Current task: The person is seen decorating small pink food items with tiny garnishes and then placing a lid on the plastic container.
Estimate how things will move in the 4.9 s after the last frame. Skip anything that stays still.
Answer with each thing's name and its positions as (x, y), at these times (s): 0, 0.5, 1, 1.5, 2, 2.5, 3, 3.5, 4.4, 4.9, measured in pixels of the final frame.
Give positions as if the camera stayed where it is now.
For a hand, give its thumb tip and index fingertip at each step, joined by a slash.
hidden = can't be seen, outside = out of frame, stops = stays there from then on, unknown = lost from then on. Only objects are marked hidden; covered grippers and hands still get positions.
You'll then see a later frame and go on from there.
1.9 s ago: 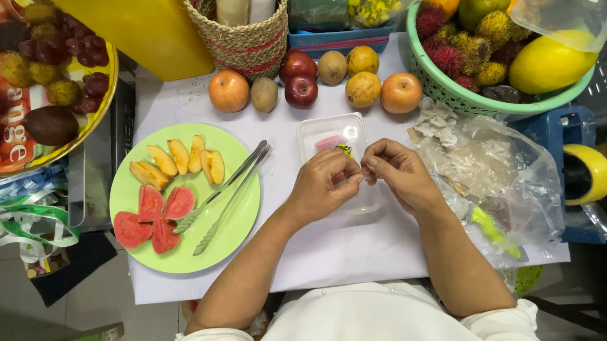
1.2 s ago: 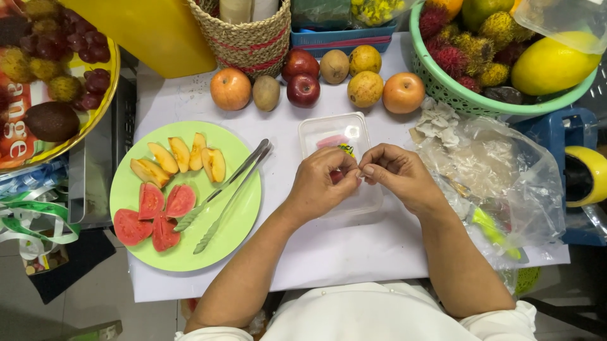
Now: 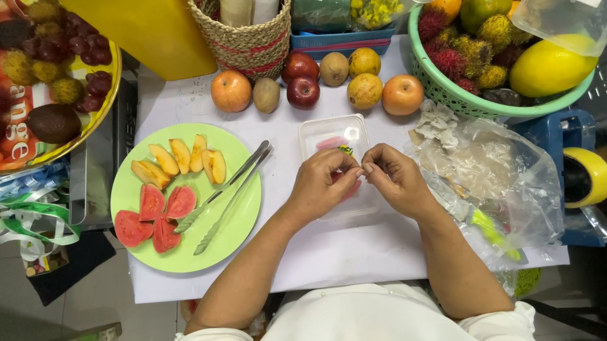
small piece of white tape: (361, 174) (358, 174) (357, 173) (353, 162) (354, 166) (357, 164) (357, 161) (350, 157) (335, 139) (338, 142)
left hand: (358, 170)/(356, 172) (355, 170)/(355, 173) (351, 168)/(353, 168) (349, 158)/(350, 158) (353, 160)/(354, 159) (352, 158)/(354, 158) (354, 160)/(356, 159) (351, 154)/(352, 154) (334, 142)/(335, 138) (337, 144)/(339, 144)
right hand: (367, 164)/(366, 169) (364, 164)/(360, 166) (365, 163)/(356, 160) (359, 168)/(360, 164) (358, 165)/(356, 167) (363, 165)/(360, 166) (361, 162)/(356, 165) (355, 157)/(362, 151) (338, 142)/(339, 131) (338, 146)/(340, 130)

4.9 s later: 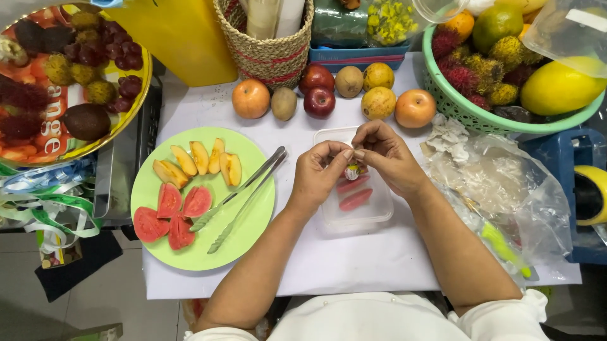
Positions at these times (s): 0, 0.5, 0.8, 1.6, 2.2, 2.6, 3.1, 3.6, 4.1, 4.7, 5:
left hand: (353, 152)/(355, 151) (352, 153)/(356, 155) (351, 155)/(356, 159) (352, 158)/(356, 162) (350, 162)/(354, 164) (349, 159)/(353, 162) (345, 150)/(350, 154) (347, 153)/(352, 158) (345, 157)/(350, 158) (332, 144)/(336, 145) (342, 150)/(345, 152)
right hand: (354, 153)/(356, 139) (355, 156)/(356, 148) (353, 164)/(352, 154) (358, 167)/(354, 157) (358, 166)/(354, 161) (359, 163)/(354, 158) (357, 157)/(351, 145) (361, 156)/(355, 158) (357, 161)/(350, 159) (350, 153)/(349, 145) (350, 150)/(352, 145)

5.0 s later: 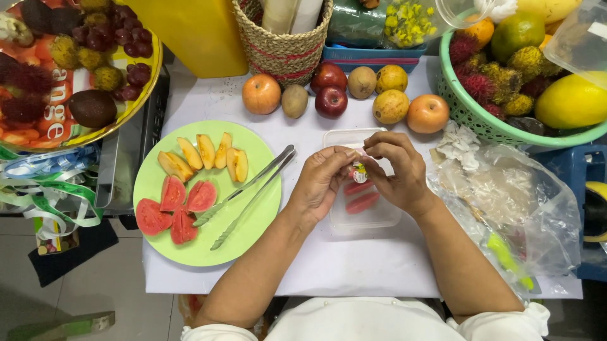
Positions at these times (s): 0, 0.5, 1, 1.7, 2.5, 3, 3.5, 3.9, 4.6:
left hand: (354, 153)/(357, 155) (358, 152)/(361, 154) (358, 152)/(360, 153) (355, 153)/(355, 159) (355, 154)/(356, 158) (356, 154)/(353, 140) (352, 167)/(358, 156) (355, 172)/(358, 161) (355, 174)/(360, 162)
right hand: (363, 154)/(366, 149) (363, 155)/(364, 153) (360, 157)/(369, 148) (361, 155)/(373, 142) (367, 156)/(374, 148) (380, 147)/(388, 139) (370, 166)/(375, 146) stops

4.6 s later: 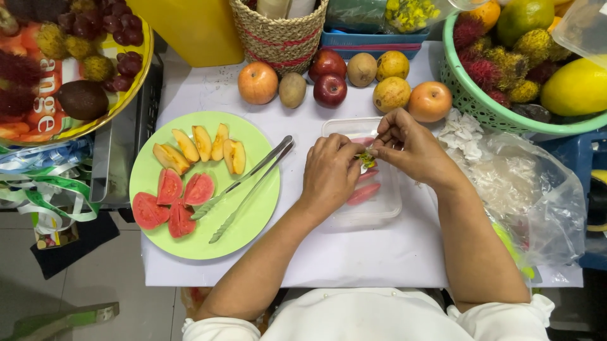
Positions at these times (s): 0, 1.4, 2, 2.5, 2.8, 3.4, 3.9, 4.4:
small yellow flower sprig: (366, 158) (362, 160) (363, 159) (363, 156) (363, 146) (358, 138) (360, 138) (351, 131)
left hand: (356, 164)/(361, 152) (358, 166)/(357, 155) (360, 166)/(359, 152) (357, 161)/(358, 149) (353, 147)/(354, 136) (350, 143)/(351, 142) (352, 143)/(354, 143) (345, 137)/(346, 137)
right hand: (371, 154)/(376, 134) (369, 158)/(371, 138) (370, 158)/(370, 139) (368, 155)/(370, 137) (371, 149)/(372, 128) (365, 143)/(371, 122) (364, 143)/(374, 118) (379, 137)/(382, 118)

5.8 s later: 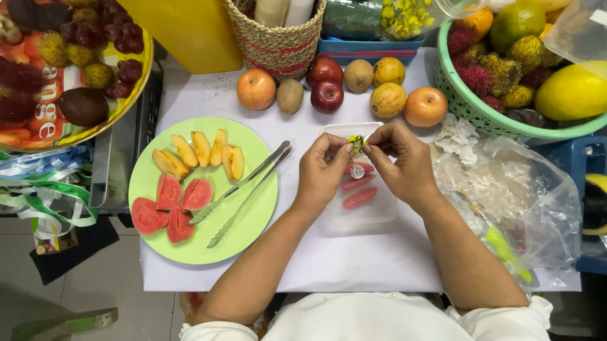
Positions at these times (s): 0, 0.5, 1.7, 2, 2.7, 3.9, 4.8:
small yellow flower sprig: (357, 143) (356, 143) (356, 143) (360, 142) (356, 147) (355, 173) (355, 173)
left hand: (349, 146)/(350, 145) (350, 146)/(349, 145) (351, 148)/(352, 146) (352, 147)/(356, 141) (348, 153)/(353, 138) (348, 175)/(352, 167) (351, 177)/(352, 165)
right hand: (366, 145)/(372, 142) (366, 143)/(368, 142) (358, 147)/(357, 139) (361, 144)/(361, 138) (361, 152)/(362, 144) (364, 175)/(360, 173) (363, 174)/(361, 167)

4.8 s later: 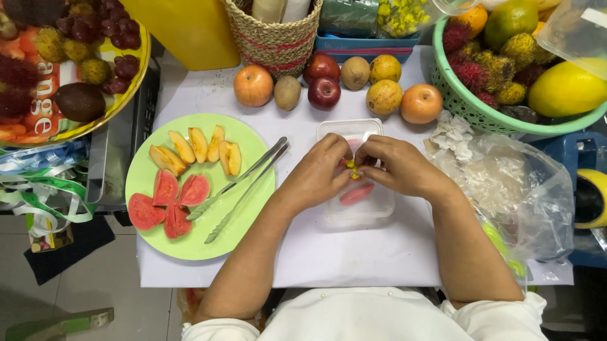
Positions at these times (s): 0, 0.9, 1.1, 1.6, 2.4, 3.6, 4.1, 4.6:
left hand: (348, 173)/(349, 161) (356, 179)/(354, 161) (355, 178)/(353, 163) (336, 144)/(336, 120) (329, 140)/(324, 114) (334, 134)/(325, 113) (332, 133)/(329, 116) (330, 147)/(316, 128)
right hand: (361, 170)/(359, 163) (374, 150)/(374, 147) (376, 151)/(377, 147) (384, 133)/(386, 123) (383, 137)/(384, 117) (395, 135)/(389, 118) (385, 144)/(392, 120) (386, 144)/(392, 120)

